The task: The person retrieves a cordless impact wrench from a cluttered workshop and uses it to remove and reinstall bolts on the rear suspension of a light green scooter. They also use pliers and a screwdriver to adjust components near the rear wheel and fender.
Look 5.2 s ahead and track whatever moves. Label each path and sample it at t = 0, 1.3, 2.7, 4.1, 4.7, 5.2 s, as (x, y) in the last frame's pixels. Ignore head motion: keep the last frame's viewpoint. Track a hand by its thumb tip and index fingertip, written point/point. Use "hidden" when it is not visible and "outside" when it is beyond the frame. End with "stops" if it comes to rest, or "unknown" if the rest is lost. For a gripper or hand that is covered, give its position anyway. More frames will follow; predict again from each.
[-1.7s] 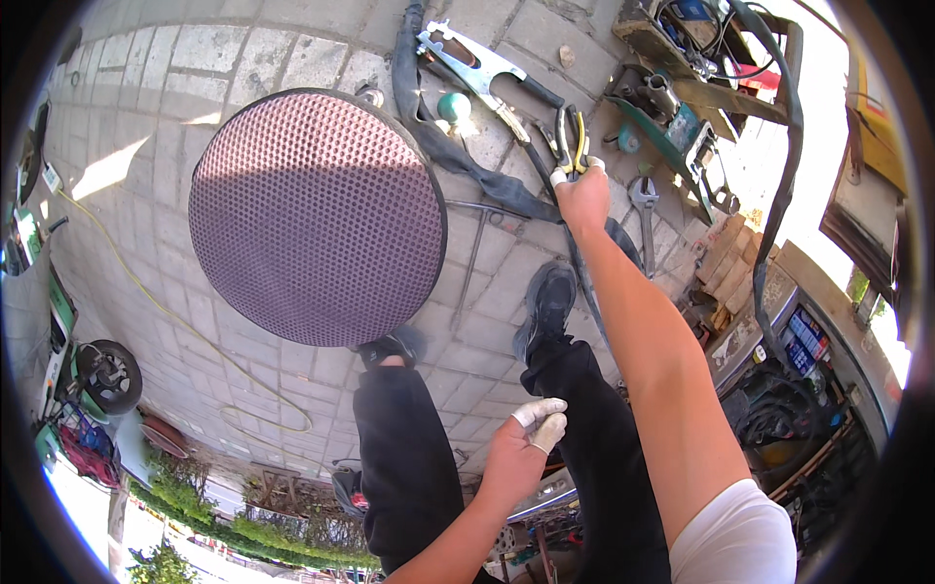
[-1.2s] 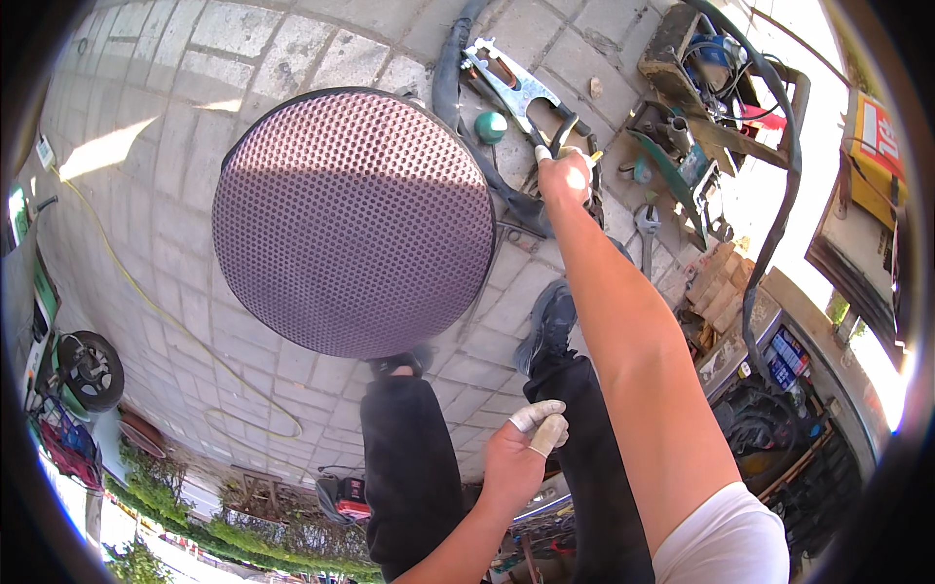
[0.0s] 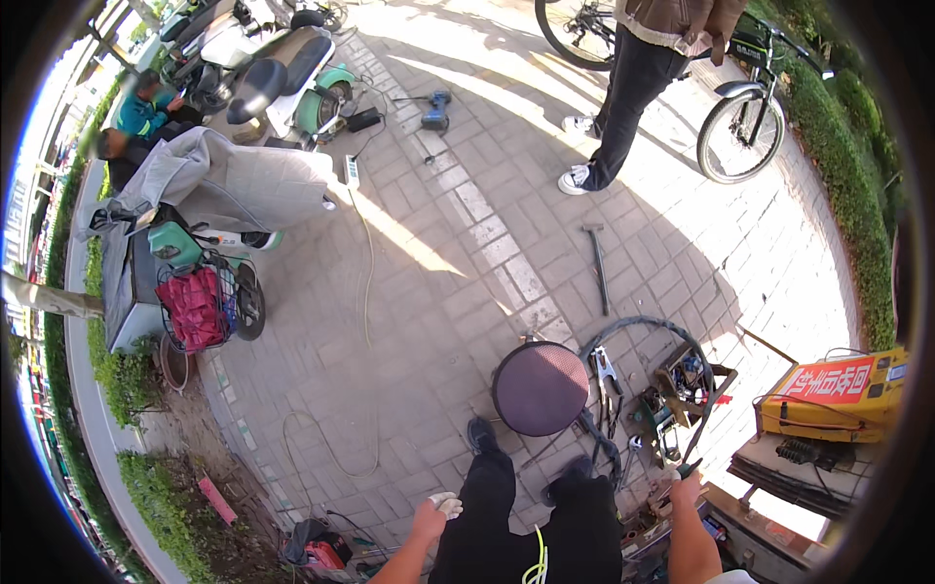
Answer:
yellow and black pliers: (690, 469) (544, 91) (449, 121) (449, 126) (449, 126) (427, 69)
green ball-handled screwdriver: hidden (541, 106) (448, 126) (456, 124) stops
left hand: (451, 502)/(454, 496) (335, 217)/(334, 226) (378, 84)/(379, 79) (356, 87)/(354, 87) (337, 106)/(337, 105) (335, 89)/(337, 89)
right hand: (672, 480)/(688, 474) (541, 124)/(558, 126) (440, 153)/(446, 142) (512, 189)/(516, 192) (466, 154)/(460, 154) (439, 73)/(442, 71)

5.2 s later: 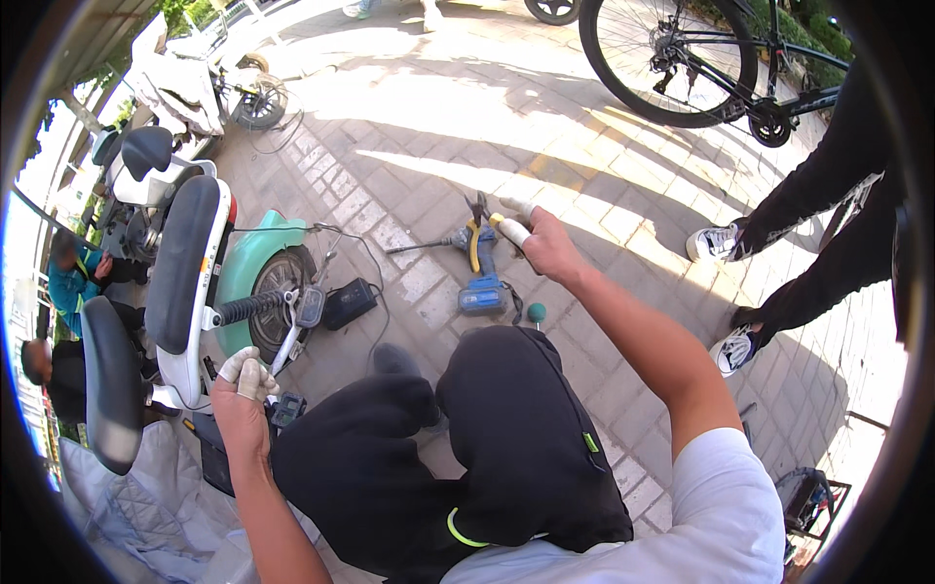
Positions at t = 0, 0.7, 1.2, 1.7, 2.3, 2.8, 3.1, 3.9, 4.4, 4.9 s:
yellow and black pliers: (481, 228) (390, 150) (318, 248) (319, 250) (322, 247) (322, 247) (323, 247) (354, 260) (331, 264) (322, 260)
left hand: (255, 358)/(261, 349) (350, 282)/(354, 282) (312, 252)/(321, 250) (310, 254)/(320, 256) (303, 261)/(312, 256) (303, 262)/(313, 256) (303, 262)/(312, 257) (332, 293)/(345, 294) (337, 287)/(338, 284) (344, 289)/(343, 286)
right hand: (509, 227)/(506, 212) (404, 149)/(403, 156) (339, 263)/(348, 259) (337, 263)/(345, 256) (345, 257)/(351, 253) (344, 254)/(351, 252) (346, 254)/(352, 252) (365, 277)/(385, 275) (350, 277)/(357, 272) (349, 276)/(350, 273)

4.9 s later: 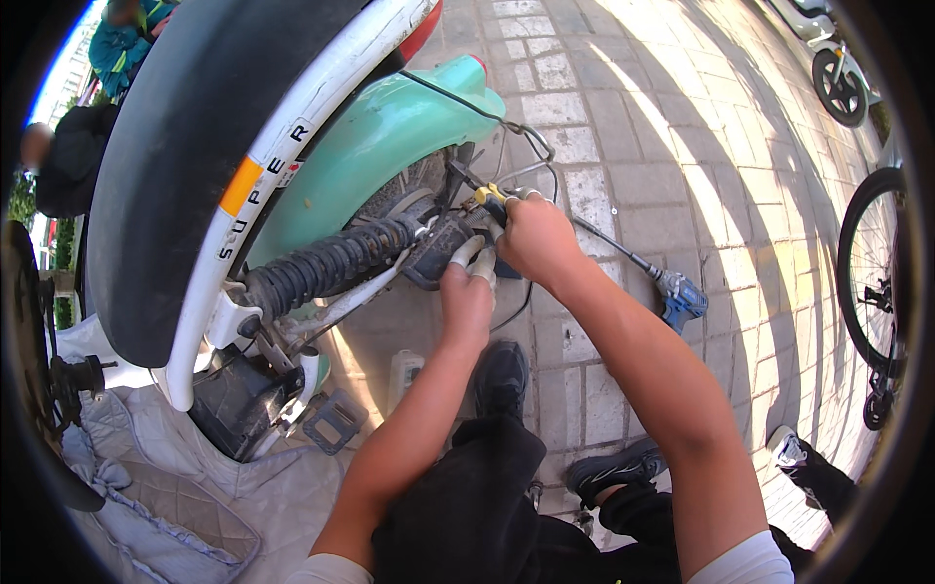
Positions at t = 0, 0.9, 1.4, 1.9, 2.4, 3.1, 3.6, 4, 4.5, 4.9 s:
yellow and black pliers: (486, 196) (519, 211) (524, 230) (524, 235) (549, 215) (490, 217) (474, 214) (708, 185) (713, 269) (708, 256)
bent scrap of black wire: hidden hidden hidden hidden hidden hidden hidden (724, 131) (722, 194) (722, 194)
left hand: (488, 254)/(483, 238) (482, 259)/(489, 251) (465, 209)/(466, 246) (462, 218)/(467, 247) (475, 246)/(492, 242) (454, 248)/(468, 254) (452, 248)/(469, 255) (481, 264)/(499, 267) (489, 272)/(497, 263) (497, 269)/(509, 261)
right hand: (510, 242)/(511, 232) (513, 244)/(542, 255) (524, 267)/(548, 273) (520, 272)/(544, 279) (530, 254)/(553, 271) (499, 254)/(514, 253) (482, 243)/(504, 242) (697, 159)/(686, 166) (711, 255)/(704, 262) (650, 263)/(653, 249)

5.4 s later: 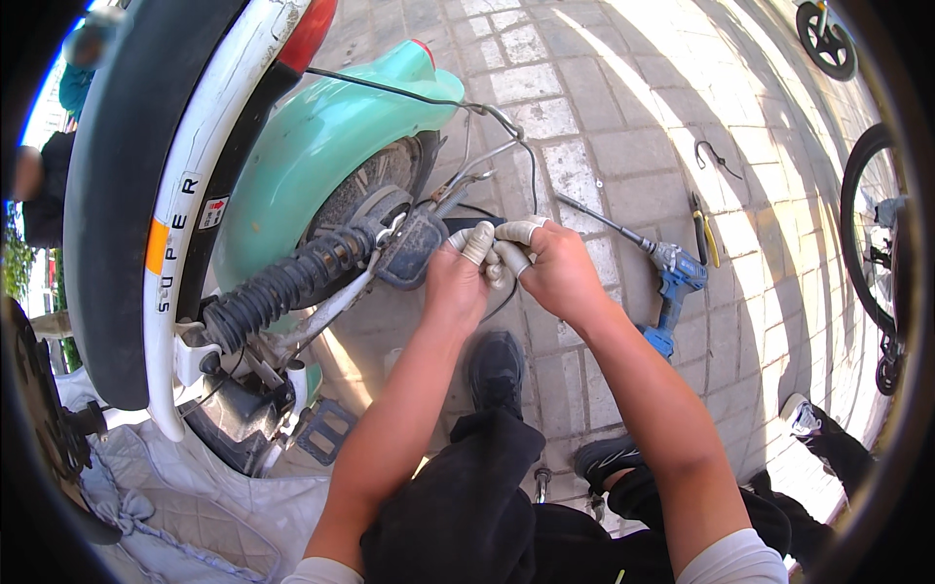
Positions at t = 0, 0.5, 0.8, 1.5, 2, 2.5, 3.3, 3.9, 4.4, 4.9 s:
small silver screw: hidden (528, 202) (544, 207) (444, 151) (396, 135) (393, 132) (389, 128) hidden hidden hidden
left hand: (485, 225)/(491, 237) (446, 164)/(421, 146) (429, 143)/(421, 130) (406, 135)/(412, 132) (393, 128)/(394, 116) (384, 128)/(382, 119) (412, 144)/(395, 121) (398, 132)/(405, 127) (405, 131)/(402, 122) (397, 117)/(397, 117)
right hand: (504, 250)/(501, 232) (534, 203)/(532, 199) (551, 212)/(555, 195) (463, 156)/(455, 146) (422, 143)/(409, 136) (418, 140)/(403, 134) (408, 141)/(411, 128) (410, 138)/(410, 135) (431, 121)/(420, 123) (693, 406)/(695, 401)

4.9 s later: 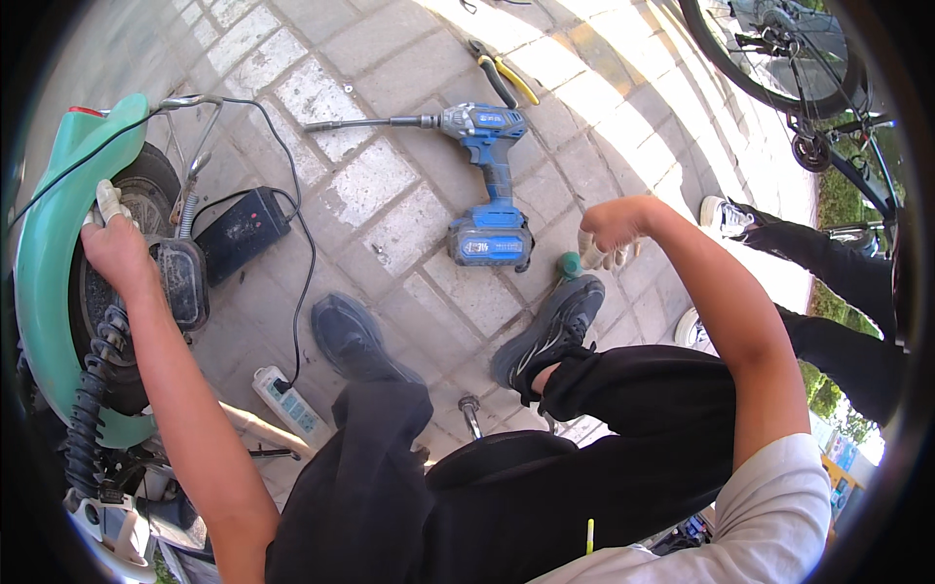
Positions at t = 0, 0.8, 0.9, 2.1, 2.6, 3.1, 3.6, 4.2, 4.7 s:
green ball-handled screwdriver: (570, 264) (225, 165) (210, 168) (178, 176) (172, 164) (176, 181) (177, 173) (168, 170) (185, 165)
left hand: (102, 182)/(108, 179) (121, 187)/(118, 178) (121, 185)/(119, 175) (120, 193)/(119, 181) (123, 199)/(118, 184) (123, 200)/(121, 186) (123, 200)/(118, 189) (126, 210)/(107, 200) (128, 174)/(144, 149)
right hand: (580, 267)/(582, 258) (209, 206)/(229, 134) (182, 207)/(204, 136) (154, 177)/(178, 155) (148, 154)/(171, 161) (159, 149)/(170, 150) (164, 137)/(167, 158) (144, 152)/(163, 137) (176, 120)/(168, 176)

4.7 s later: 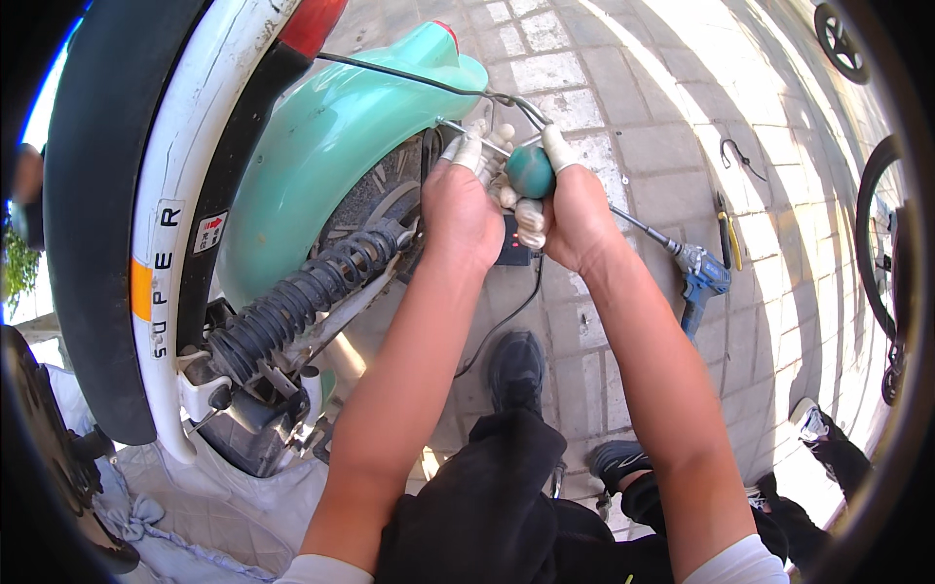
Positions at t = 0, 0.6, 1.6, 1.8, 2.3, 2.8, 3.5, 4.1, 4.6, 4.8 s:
green ball-handled screwdriver: (529, 171) (529, 170) (517, 174) (516, 170) (525, 161) (523, 161) (521, 164) (616, 413) stops
left hand: (466, 132)/(485, 122) (468, 126)/(485, 118) (450, 165)/(409, 139) (455, 158)/(420, 136) (445, 154)/(425, 122) (443, 155)/(421, 124) (439, 160)/(422, 121) (542, 316)/(541, 304) (533, 312)/(545, 315) (535, 311)/(545, 308)
right hand: (545, 132)/(503, 165) (506, 183)/(529, 136) (513, 185)/(512, 150) (513, 181)/(509, 151) (501, 173)/(508, 149) (501, 179)/(512, 132) (493, 180)/(504, 149) (587, 338)/(593, 330) (636, 300)/(653, 288) (676, 308)/(692, 306)

